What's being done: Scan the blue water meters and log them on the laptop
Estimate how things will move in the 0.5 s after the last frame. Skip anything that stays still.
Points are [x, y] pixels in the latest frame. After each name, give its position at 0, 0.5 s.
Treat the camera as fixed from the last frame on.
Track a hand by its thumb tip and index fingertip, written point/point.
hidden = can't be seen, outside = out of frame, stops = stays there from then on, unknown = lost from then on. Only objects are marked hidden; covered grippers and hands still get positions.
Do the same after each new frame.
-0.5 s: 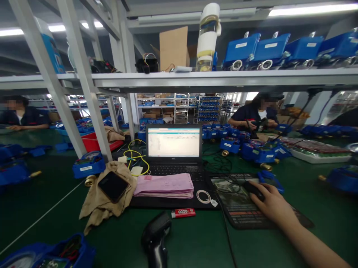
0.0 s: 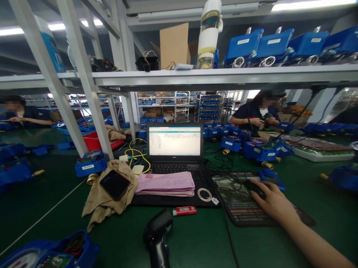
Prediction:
black computer mouse: [256, 188] [245, 193]
right hand: [253, 190]/[251, 180] [238, 193]/[239, 186]

